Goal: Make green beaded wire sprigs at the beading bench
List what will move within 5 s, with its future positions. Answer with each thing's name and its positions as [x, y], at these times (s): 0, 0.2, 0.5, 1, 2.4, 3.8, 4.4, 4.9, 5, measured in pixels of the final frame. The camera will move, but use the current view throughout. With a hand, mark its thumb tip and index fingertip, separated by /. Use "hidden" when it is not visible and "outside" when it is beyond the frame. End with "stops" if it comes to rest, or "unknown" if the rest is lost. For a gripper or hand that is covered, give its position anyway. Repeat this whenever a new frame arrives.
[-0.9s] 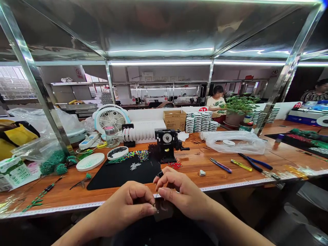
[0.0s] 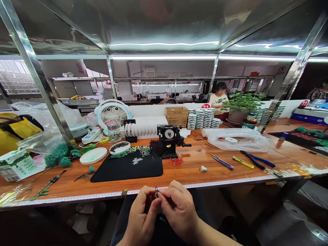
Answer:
green and black beaded wire sprig: [157, 197] [156, 195] [156, 203] [160, 208] [159, 203] [163, 204] stops
left hand: [157, 200]/[158, 198] [154, 195]/[157, 201] [150, 203]/[154, 209] [157, 196]/[155, 211] [159, 196]/[158, 208] [162, 197]/[161, 210] stops
right hand: [161, 197]/[158, 200] [161, 197]/[157, 200] [159, 201]/[156, 207] [162, 205]/[159, 211] [164, 203]/[160, 208] [165, 201]/[161, 208] stops

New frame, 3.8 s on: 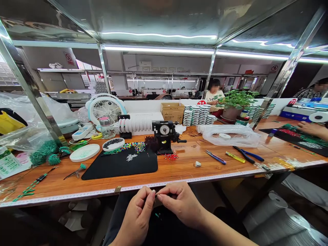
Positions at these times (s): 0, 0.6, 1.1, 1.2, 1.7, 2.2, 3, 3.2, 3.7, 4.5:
green and black beaded wire sprig: [156, 200] [155, 200] [156, 198] [156, 200] [155, 199] [156, 199] [154, 209] [157, 206] [170, 207] [173, 214]
left hand: [155, 193]/[154, 206] [153, 193]/[153, 205] [154, 193]/[154, 206] [154, 193]/[153, 206] [153, 194]/[154, 206] [154, 194]/[153, 207] [152, 193]/[149, 207] [156, 198]/[153, 214] [151, 173]/[150, 183] [106, 149]/[107, 150]
right hand: [158, 197]/[154, 204] [158, 196]/[156, 202] [159, 196]/[155, 202] [159, 196]/[155, 201] [158, 196]/[155, 200] [159, 197]/[158, 202] [174, 180]/[169, 175] [160, 205]/[157, 200] [167, 202]/[168, 212] [173, 208]/[173, 216]

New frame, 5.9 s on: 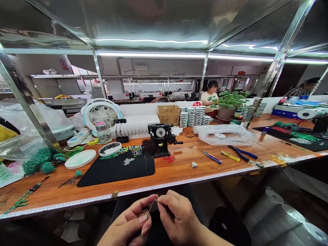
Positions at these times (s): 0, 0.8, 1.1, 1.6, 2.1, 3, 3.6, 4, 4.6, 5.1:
green and black beaded wire sprig: [154, 204] [154, 202] [164, 199] [163, 187] [162, 175] [148, 190] [148, 192] [148, 193] [148, 198] [148, 203]
blue-handled pliers: [242, 153] [242, 153] [242, 153] [240, 145] [232, 154] [165, 194] [166, 196] [165, 197] [170, 205] [172, 201]
right hand: [163, 207]/[158, 210] [156, 213]/[156, 216] [165, 209]/[164, 204] [242, 147]/[245, 145] [233, 155]/[234, 165] [171, 200]/[177, 218] [170, 198]/[177, 216] [171, 200]/[177, 217] [176, 219]/[190, 221] [175, 215]/[181, 219]

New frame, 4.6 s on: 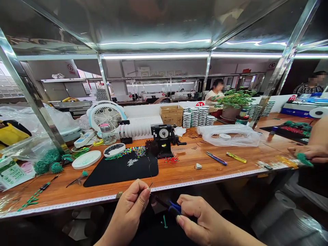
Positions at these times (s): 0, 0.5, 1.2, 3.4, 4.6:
green and black beaded wire sprig: [152, 200] [152, 204] [156, 195] [181, 174] [193, 164]
blue-handled pliers: [174, 207] [176, 203] [171, 205] [249, 148] [268, 143]
left hand: [149, 188]/[147, 201] [151, 187]/[147, 202] [152, 190]/[151, 196] [184, 174]/[181, 174] [195, 144]/[195, 144]
right hand: [180, 221]/[195, 224] [179, 217]/[185, 222] [170, 217]/[181, 226] [248, 148]/[251, 147] [203, 145]/[200, 157]

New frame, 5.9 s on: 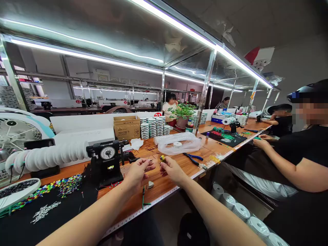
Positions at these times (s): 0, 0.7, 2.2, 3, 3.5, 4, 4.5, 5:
green and black beaded wire sprig: [144, 188] [143, 186] [143, 185] [143, 184] [142, 184] [142, 184] [135, 184] [118, 200]
yellow utility knife: [163, 159] [154, 163] [155, 164] [154, 164] [154, 164] [154, 163] [179, 161] [185, 168]
left hand: [152, 160]/[150, 162] [152, 158]/[149, 161] [154, 158]/[150, 161] [153, 158]/[150, 161] [154, 158]/[150, 161] [154, 157]/[149, 161] [147, 156]/[145, 160] [117, 193]/[118, 199]
right hand: [161, 162]/[160, 165] [154, 156]/[152, 166] [156, 158]/[152, 167] [156, 158]/[153, 168] [156, 158]/[152, 167] [156, 157]/[152, 168] [177, 159]/[177, 159] [134, 212]/[140, 217]

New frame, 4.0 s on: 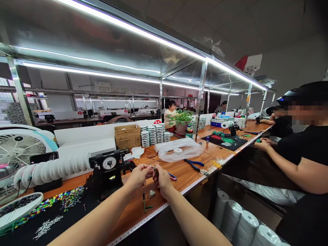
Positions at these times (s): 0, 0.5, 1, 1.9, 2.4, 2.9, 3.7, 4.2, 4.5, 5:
green and black beaded wire sprig: [144, 193] [137, 192] [121, 209] outside [161, 212] [120, 242] outside outside outside outside
yellow utility knife: [155, 171] [180, 168] [186, 175] stops
left hand: [155, 165]/[151, 169] [147, 164]/[146, 168] [120, 201]/[121, 208] outside outside outside/[15, 240] [105, 241]/outside outside outside outside
right hand: [157, 165]/[154, 176] [178, 166]/[178, 165] [137, 220]/[143, 226] [135, 230]/[135, 234] [168, 219]/[163, 201] [125, 237]/outside [114, 210]/[123, 224] [115, 210]/[122, 224] [115, 209]/[122, 222] [101, 222]/[114, 236]

